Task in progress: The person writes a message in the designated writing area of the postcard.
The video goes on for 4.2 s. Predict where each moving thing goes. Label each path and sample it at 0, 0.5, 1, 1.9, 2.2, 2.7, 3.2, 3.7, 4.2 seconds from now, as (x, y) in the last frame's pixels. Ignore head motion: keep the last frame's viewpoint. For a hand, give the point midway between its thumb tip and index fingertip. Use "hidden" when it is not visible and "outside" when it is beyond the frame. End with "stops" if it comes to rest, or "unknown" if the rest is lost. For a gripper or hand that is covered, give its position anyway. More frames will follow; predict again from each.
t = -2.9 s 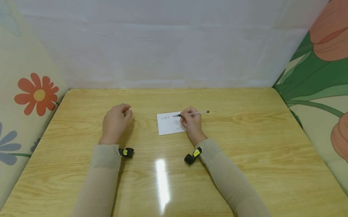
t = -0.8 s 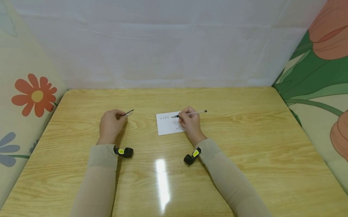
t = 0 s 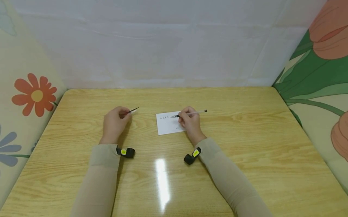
clear pen with black grip: (190, 114) (189, 114) (190, 114) (189, 114) (189, 114) (186, 114) (185, 115) stops
pen cap with black clip: (132, 111) (140, 113) (148, 112) (155, 114) (158, 115) (160, 115) (162, 117) stops
left hand: (120, 113) (128, 114) (134, 115) (142, 116) (144, 118) (146, 118) (148, 119) stops

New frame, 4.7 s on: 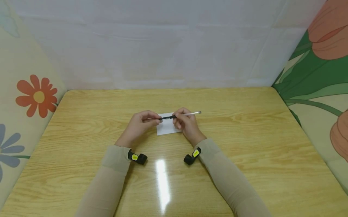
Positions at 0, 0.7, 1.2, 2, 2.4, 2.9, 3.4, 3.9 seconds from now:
clear pen with black grip: (182, 115) (182, 115) (181, 114) (181, 115) (181, 116) (180, 116) (177, 117) (174, 118)
pen cap with black clip: (166, 118) (166, 117) (166, 117) (165, 118) (166, 118) (164, 116) (162, 114) (160, 113)
left hand: (150, 119) (150, 118) (150, 118) (150, 119) (151, 119) (149, 116) (146, 113) (144, 112)

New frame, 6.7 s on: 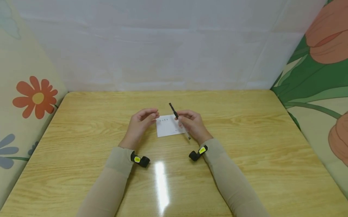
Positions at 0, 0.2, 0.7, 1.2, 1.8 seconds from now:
clear pen with black grip: (181, 122) (184, 120) (192, 117) (197, 116) (200, 116)
pen cap with black clip: (172, 108) (176, 106) (186, 103) (191, 104) (194, 104)
left hand: (146, 112) (145, 112) (142, 111) (139, 111) (136, 111)
right hand: (167, 115) (170, 114) (179, 110) (183, 109) (186, 110)

